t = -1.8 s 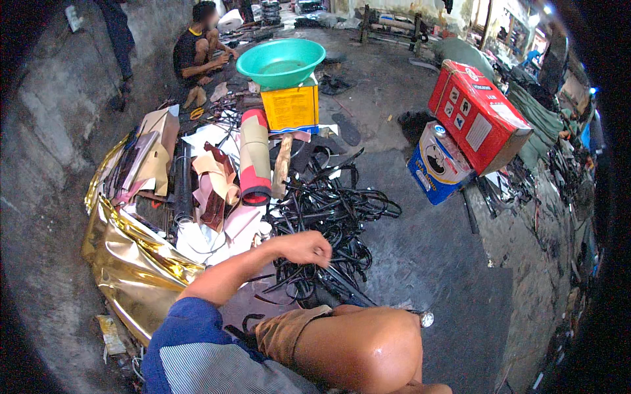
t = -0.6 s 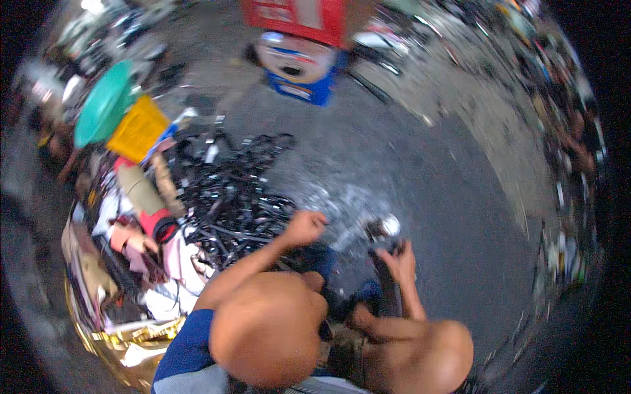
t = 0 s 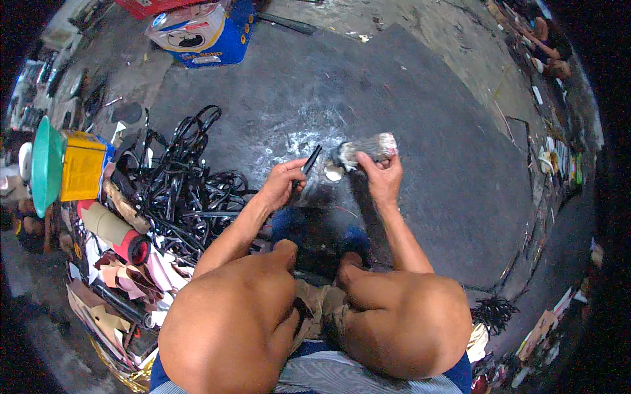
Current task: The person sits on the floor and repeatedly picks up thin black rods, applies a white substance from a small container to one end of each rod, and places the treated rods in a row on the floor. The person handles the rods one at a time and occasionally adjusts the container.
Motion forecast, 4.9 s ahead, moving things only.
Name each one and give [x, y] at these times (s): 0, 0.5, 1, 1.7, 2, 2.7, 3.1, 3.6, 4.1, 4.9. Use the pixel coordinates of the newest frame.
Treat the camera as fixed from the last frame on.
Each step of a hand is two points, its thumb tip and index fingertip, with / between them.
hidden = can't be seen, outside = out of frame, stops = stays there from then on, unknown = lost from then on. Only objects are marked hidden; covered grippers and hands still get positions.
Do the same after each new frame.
small cylindrical glue container: [368, 151] [383, 166] [348, 163] [345, 167] [344, 168] [336, 171] [336, 171] [336, 171] [356, 159] [387, 167]
thin black strip: [309, 164] [321, 179] [326, 170] [284, 177] [361, 174] [489, 123] [477, 68] [443, 125] stops
thin black strip: hidden hidden hidden hidden hidden hidden hidden hidden [277, 168] [327, 171]
left hand: [305, 176]/[310, 161] [309, 185]/[317, 180] [318, 167]/[320, 168] [339, 180]/[341, 158] [343, 179]/[346, 156] [321, 168]/[318, 146] [208, 176]/[194, 171] [144, 210]/[147, 220] [275, 173]/[285, 159] [316, 178]/[319, 173]
right hand: [360, 154]/[374, 145] [375, 168]/[392, 164] [335, 176]/[357, 154] [352, 172]/[350, 166] [372, 169]/[379, 170] [566, 94]/[563, 80] [530, 133]/[531, 136] [351, 188]/[360, 173] [343, 167]/[359, 157] [376, 169]/[402, 160]

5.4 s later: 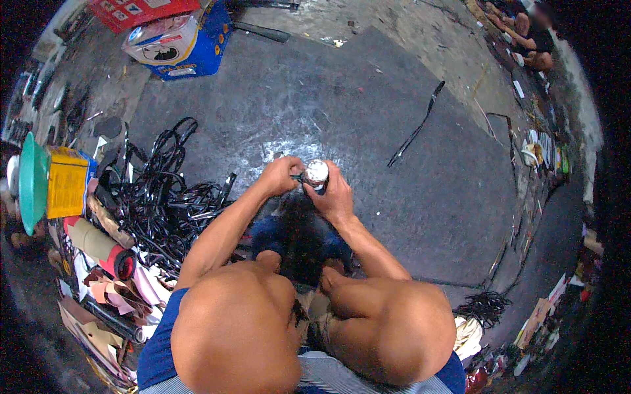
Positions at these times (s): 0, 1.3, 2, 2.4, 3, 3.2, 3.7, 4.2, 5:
small cylindrical glue container: [315, 174] [312, 174] [327, 164] [327, 164] [337, 157] [350, 146] [354, 170] [319, 172] [317, 175]
thin black strip: [299, 179] [448, 115] [389, 112] [382, 111] [385, 114] stops
thin black strip: hidden hidden hidden [37, 254] [222, 178] [284, 161] [302, 183] [223, 180] [233, 176]
left hand: [297, 181]/[302, 168] [305, 191]/[304, 161] [177, 193]/[178, 191] [41, 281]/[37, 280] [274, 169]/[277, 158] [283, 178]/[288, 163] [287, 197]/[297, 182] [293, 177]/[293, 174] [315, 187]/[316, 164]
right hand: [309, 187]/[326, 160] [524, 59]/[525, 54] [374, 158]/[374, 165] [350, 179]/[355, 164] [327, 161]/[346, 148] [347, 147]/[370, 135] [347, 170]/[372, 155] [310, 185]/[329, 158] [329, 177]/[329, 172]

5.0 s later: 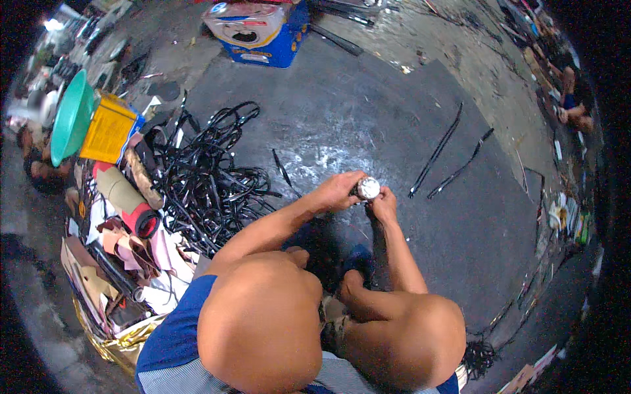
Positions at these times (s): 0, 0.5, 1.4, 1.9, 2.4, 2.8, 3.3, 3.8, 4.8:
small cylindrical glue container: [366, 188] [369, 188] [364, 191] [364, 191] [364, 191] [364, 191] [364, 191] [389, 178] [375, 186]
thin black strip: [282, 169] [423, 201] [442, 101] [419, 132] stops
thin black strip: hidden hidden hidden hidden [291, 213] [283, 211] [310, 191] [337, 172] [345, 188]
left hand: [359, 199]/[365, 179] [359, 199]/[369, 178] [242, 194]/[236, 190] [254, 213]/[251, 208] [268, 213]/[261, 211] [253, 198]/[251, 197] [332, 213]/[333, 211] [330, 184]/[335, 177] [342, 187]/[338, 189]
right hand: [371, 194]/[372, 190] [487, 211]/[496, 192] [510, 112]/[515, 116] [363, 218]/[366, 215] [334, 223]/[334, 231] [346, 226]/[348, 225] [365, 213]/[371, 214] [380, 179]/[402, 171] [360, 193]/[385, 176]

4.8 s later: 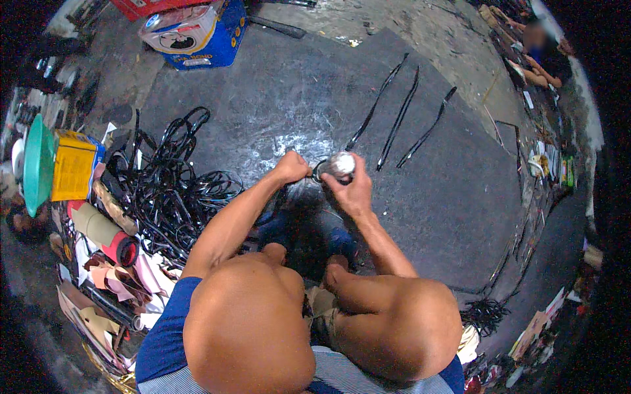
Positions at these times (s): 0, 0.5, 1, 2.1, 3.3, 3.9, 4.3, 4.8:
small cylindrical glue container: [338, 166] [327, 172] [329, 174] [334, 172] [330, 176] [355, 154] [328, 163] [364, 162]
thin black strip: [311, 173] [340, 180] [346, 173] hidden [354, 89] stops
thin black strip: hidden hidden hidden hidden hidden [276, 165] [293, 185] [317, 177]
left hand: [307, 173]/[304, 176] [321, 190]/[325, 156] [322, 183]/[325, 162] [239, 205]/[239, 191] [191, 205]/[190, 206] [271, 179]/[274, 164] [290, 195]/[300, 180] [306, 172]/[309, 171]
right hand: [324, 176]/[347, 155] [339, 182]/[341, 162] [340, 175]/[345, 168] unknown

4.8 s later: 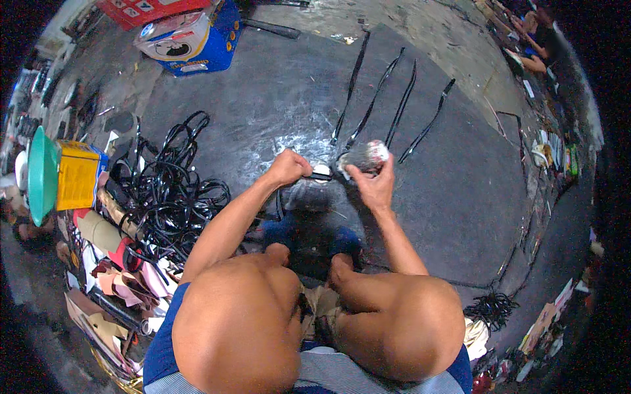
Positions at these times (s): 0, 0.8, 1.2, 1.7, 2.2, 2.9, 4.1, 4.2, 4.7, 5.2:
small cylindrical glue container: [364, 160] [330, 171] [337, 171] [332, 171] [321, 171] [321, 171] [338, 161] [347, 156] [368, 168] [316, 173]
thin black strip: [317, 176] [345, 176] [361, 170] [446, 172] [507, 105] [459, 148] stops
thin black strip: hidden hidden hidden hidden hidden [205, 225] [297, 166] [300, 168] [311, 177] [323, 177]
left hand: [307, 172]/[309, 170] [330, 185]/[331, 161] [329, 184]/[334, 159] [325, 185]/[329, 152] [188, 165]/[180, 159] [274, 215]/[272, 216] [291, 176]/[295, 169] [295, 179]/[300, 169] [299, 184]/[303, 179] [314, 174]/[317, 158]
right hand: [350, 165]/[372, 151] [338, 175]/[342, 168] [397, 167]/[406, 154] [564, 195]/[568, 158] [538, 134]/[541, 139] [271, 227]/[265, 197] [327, 169]/[344, 156] [337, 162]/[356, 151] [361, 170]/[380, 162] [317, 185]/[329, 161]

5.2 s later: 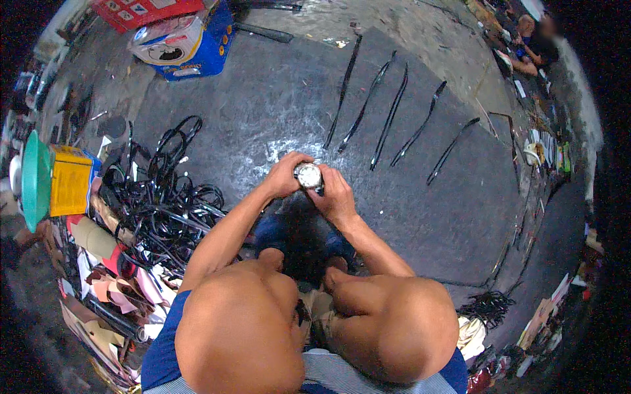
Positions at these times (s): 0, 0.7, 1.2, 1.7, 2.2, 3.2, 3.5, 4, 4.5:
small cylindrical glue container: [309, 176] [316, 175] [319, 175] [324, 174] [312, 178] [311, 176] [341, 161] [343, 167] [328, 168]
thin black strip: [316, 180] [330, 180] [337, 173] [421, 172] [492, 87] [440, 131] stops
thin black strip: hidden hidden hidden hidden hidden hidden [287, 178] [294, 187] [302, 176]
left hand: [307, 178]/[309, 162] [318, 185]/[319, 166] [320, 182]/[321, 167] [319, 183]/[320, 166] [224, 137]/[214, 118] [117, 181]/[110, 174] [282, 187]/[287, 177] [284, 199]/[298, 184] [298, 174]/[298, 173]
right hand: [310, 188]/[321, 164] [326, 176]/[329, 172] [342, 171]/[351, 164] [533, 192]/[533, 159] [558, 73]/[564, 81] [307, 191]/[324, 158] [335, 165]/[357, 153] [334, 172]/[358, 154] [316, 177]/[341, 152]

